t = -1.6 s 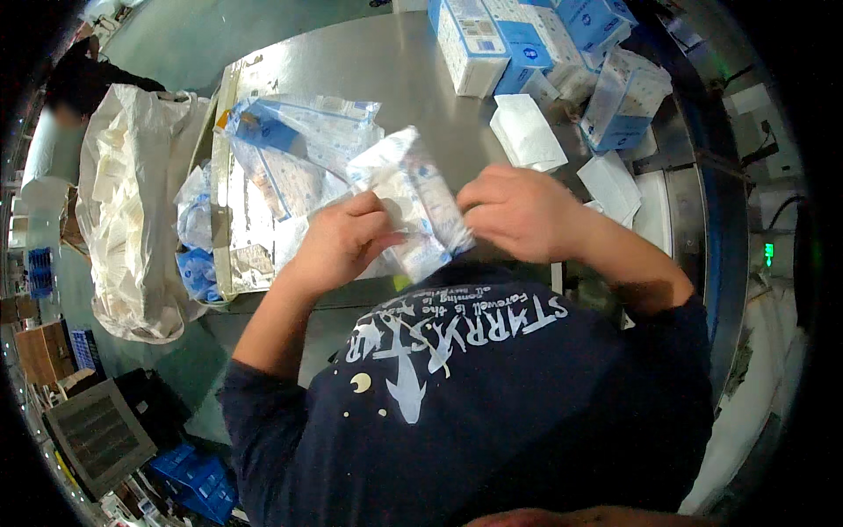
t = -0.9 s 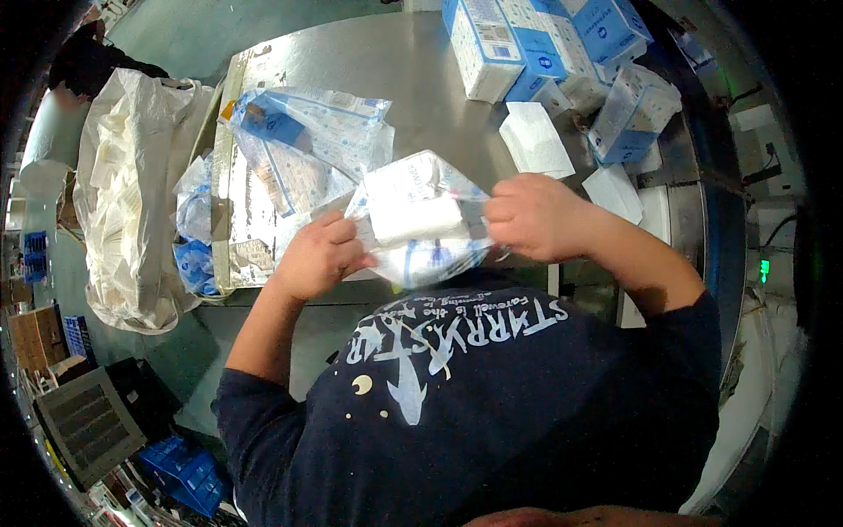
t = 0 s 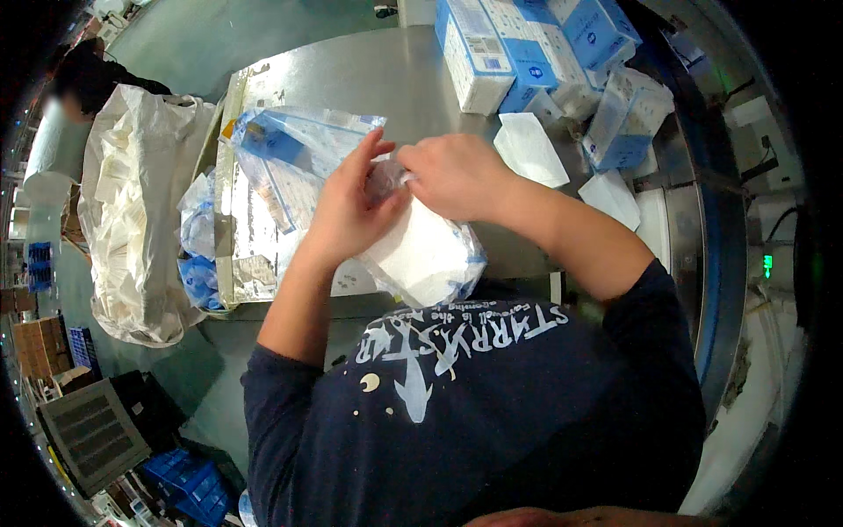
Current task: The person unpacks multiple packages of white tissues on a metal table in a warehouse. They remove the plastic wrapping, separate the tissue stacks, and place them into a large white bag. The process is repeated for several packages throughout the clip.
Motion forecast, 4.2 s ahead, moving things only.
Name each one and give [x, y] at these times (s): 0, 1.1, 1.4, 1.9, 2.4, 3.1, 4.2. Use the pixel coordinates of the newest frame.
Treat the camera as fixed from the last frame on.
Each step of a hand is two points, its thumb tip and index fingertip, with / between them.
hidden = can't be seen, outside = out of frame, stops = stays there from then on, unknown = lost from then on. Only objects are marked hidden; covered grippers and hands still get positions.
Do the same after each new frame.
blue and white plastic tissue wrapper: [424, 244] [453, 235] [461, 250] [458, 246] [455, 230] [452, 244] [461, 217]
long stack of white tissues: [421, 244] [449, 227] [462, 246] [458, 242] [453, 223] [456, 237] [461, 210]
single white tissue sheet: hidden hidden hidden hidden hidden [445, 204] [641, 137]
left hand: [407, 186]/[393, 148] [417, 159]/[423, 161] [399, 142]/[421, 151] [380, 141]/[422, 156] [387, 146]/[420, 158] [395, 145]/[430, 151] [431, 171]/[425, 147]
right hand: [415, 176]/[423, 173] [532, 205]/[523, 175] [419, 209]/[425, 196] [415, 201]/[418, 191] [626, 170]/[628, 153] [472, 215]/[476, 210] [679, 135]/[676, 133]

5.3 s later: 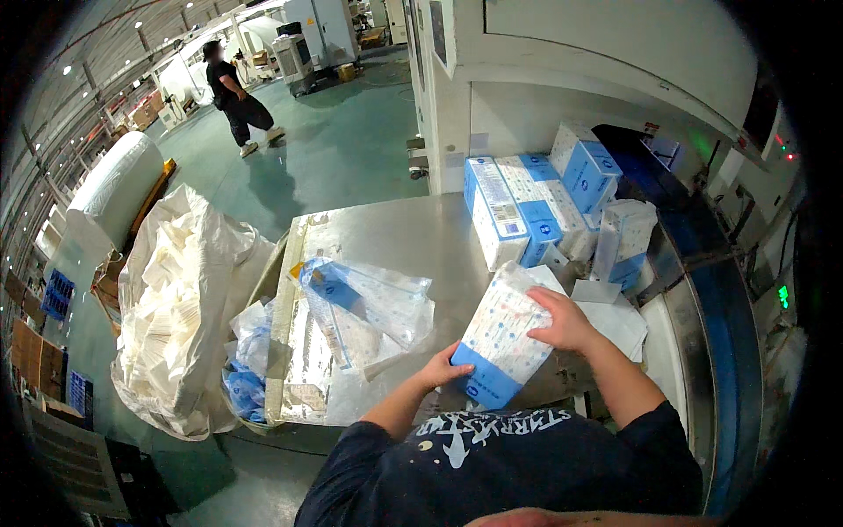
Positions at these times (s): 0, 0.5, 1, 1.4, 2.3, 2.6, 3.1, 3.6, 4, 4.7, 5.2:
blue and white plastic tissue wrapper: [504, 337] [467, 346] [475, 342] [487, 329] [494, 339] [502, 346] [496, 348] [494, 357] [499, 357] [497, 379] [497, 403]
long stack of white tissues: [504, 337] [467, 346] [473, 339] [485, 325] [498, 314] [503, 317] [498, 315] [498, 316] [499, 311] [497, 318] [496, 319]
left hand: [473, 368]/[470, 346] [429, 398]/[410, 383] [445, 389]/[440, 392] [461, 375]/[461, 379] [494, 392]/[477, 391] [469, 370]/[469, 389] [496, 389]/[496, 383] [485, 369]/[486, 386] [496, 381]/[485, 382] [489, 382]/[485, 380] [500, 409]/[488, 407]
right hand: [531, 334]/[529, 294] [487, 310]/[488, 290] [487, 293]/[495, 282] [503, 329]/[509, 305] [492, 402]/[498, 400] [517, 388]/[516, 384] [505, 380]/[503, 375] [502, 403]/[509, 401] [504, 364]/[498, 370] [498, 403]/[498, 401] [498, 394]/[494, 389]

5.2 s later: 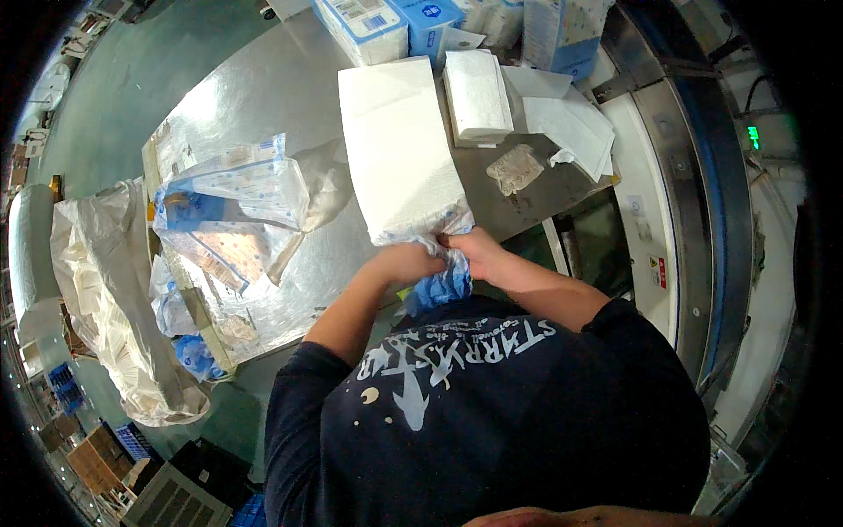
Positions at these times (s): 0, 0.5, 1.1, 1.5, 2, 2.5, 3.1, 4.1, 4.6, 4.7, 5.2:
blue and white plastic tissue wrapper: [437, 258] [442, 263] [177, 245] [191, 158] stops
long stack of white tissues: [402, 148] [392, 145] [402, 147] [401, 143] [399, 150] [369, 199] [338, 198] stops
short stack of white tissues: [478, 96] [478, 96] [478, 96] [478, 96] [478, 96] [478, 96] [468, 91] [456, 108] [447, 121] [457, 126] [474, 147]
left hand: [445, 263]/[430, 258] [424, 233]/[415, 244] [179, 284]/[177, 279] [223, 271]/[199, 267] [416, 227]/[389, 225] [326, 224]/[298, 207] [448, 181]/[433, 160] [446, 134]/[442, 109] [436, 151]/[436, 128] [433, 156]/[434, 143] [433, 173]/[431, 163]
right hand: [439, 239]/[433, 231] [457, 242]/[472, 223] [406, 229]/[369, 185] [402, 227]/[371, 186] [384, 82]/[406, 63] [432, 203]/[449, 158] [458, 111]/[470, 90] [456, 111]/[484, 103] [450, 125]/[474, 110] [460, 132]/[487, 103] [491, 130]/[527, 117]

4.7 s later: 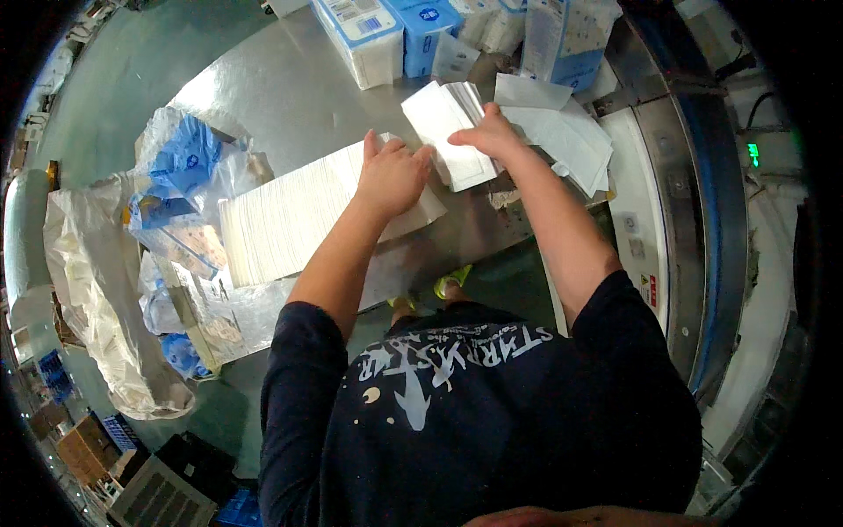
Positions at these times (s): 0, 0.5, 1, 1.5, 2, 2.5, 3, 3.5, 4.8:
short stack of white tissues: [449, 134] [457, 159] [454, 162] [458, 160] [460, 154] [457, 154] [455, 151] [445, 150] [440, 138]
left hand: [423, 166]/[424, 151] [422, 182]/[420, 172] [425, 197]/[425, 195] [426, 201]/[431, 186] [424, 202]/[439, 178] [421, 206]/[435, 181] [418, 205]/[427, 183] [417, 202]/[443, 169] [411, 224]/[415, 177]
right hand: [452, 140]/[483, 111] [485, 140]/[523, 127] [486, 123]/[484, 136] [482, 148]/[479, 153] [465, 167]/[491, 126] [464, 173]/[489, 122] [467, 172]/[487, 121] [466, 175]/[477, 122] [473, 168]/[461, 122]

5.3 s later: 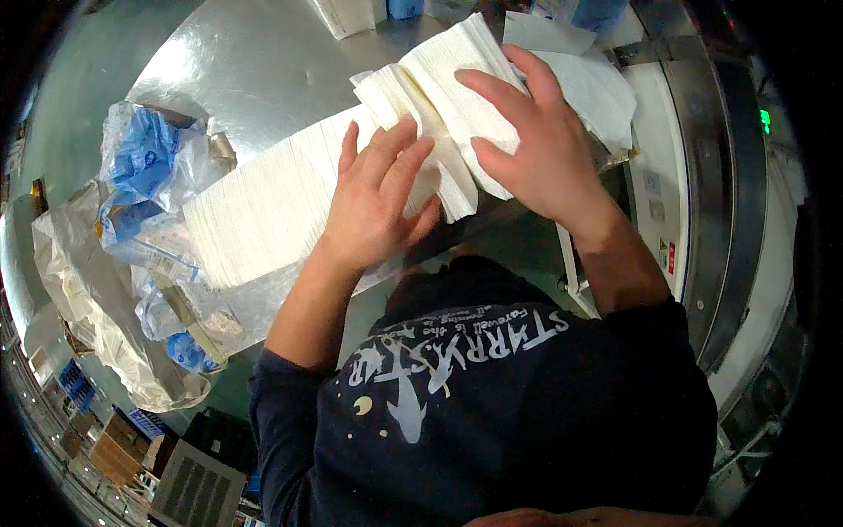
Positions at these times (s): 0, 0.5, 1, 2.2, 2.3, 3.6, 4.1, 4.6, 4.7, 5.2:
short stack of white tissues: [448, 116] [361, 172] [249, 304] [208, 349] [208, 351] [221, 351] [209, 326] [264, 325] [159, 315] hidden
left hand: [425, 200]/[426, 143] [348, 198]/[232, 143] [231, 319]/[175, 268] [201, 345]/[186, 336] [201, 346]/[186, 336] [219, 355]/[205, 346] [234, 360]/[166, 292] [244, 333]/[217, 275] [147, 347]/[143, 307] [234, 240]/[230, 228]
right hand: [490, 138]/[467, 75] [433, 213]/[367, 163] [334, 312]/[239, 304] [265, 367]/[198, 372] [267, 368]/[199, 375] [286, 367]/[219, 371] [277, 343]/[193, 345] [235, 342]/[187, 300] [218, 312]/[165, 271] [376, 179]/[356, 145]

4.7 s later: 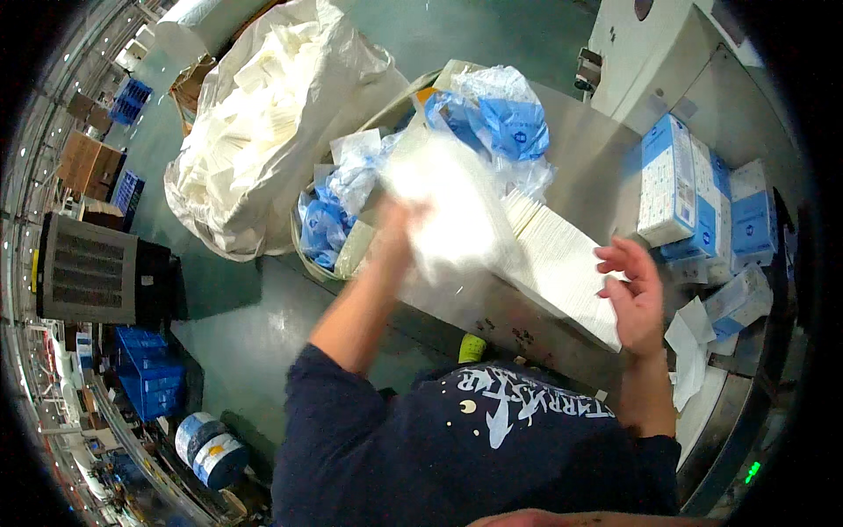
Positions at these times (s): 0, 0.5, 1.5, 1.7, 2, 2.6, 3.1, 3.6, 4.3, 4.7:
blue and white tissue pack: [739, 302] [739, 302] [721, 299] [719, 318] [717, 325] [720, 331] [721, 331] [723, 334] stops
left hand: [414, 197]/[425, 178] [524, 249]/[525, 241] [653, 327]/[652, 318] [658, 327]/[657, 317] [662, 334]/[661, 324] [669, 350]/[669, 339] [684, 360]/[685, 351] [686, 366]/[686, 357] [679, 356]/[679, 348] [685, 357]/[685, 349]
right hand: [603, 286]/[609, 240] [666, 316]/[669, 300] [739, 295]/[739, 277] [741, 329]/[736, 305] [741, 345]/[734, 312] [741, 350]/[738, 315] [741, 358]/[735, 323] [746, 356]/[740, 327] [743, 359]/[740, 340] [743, 362]/[740, 341]

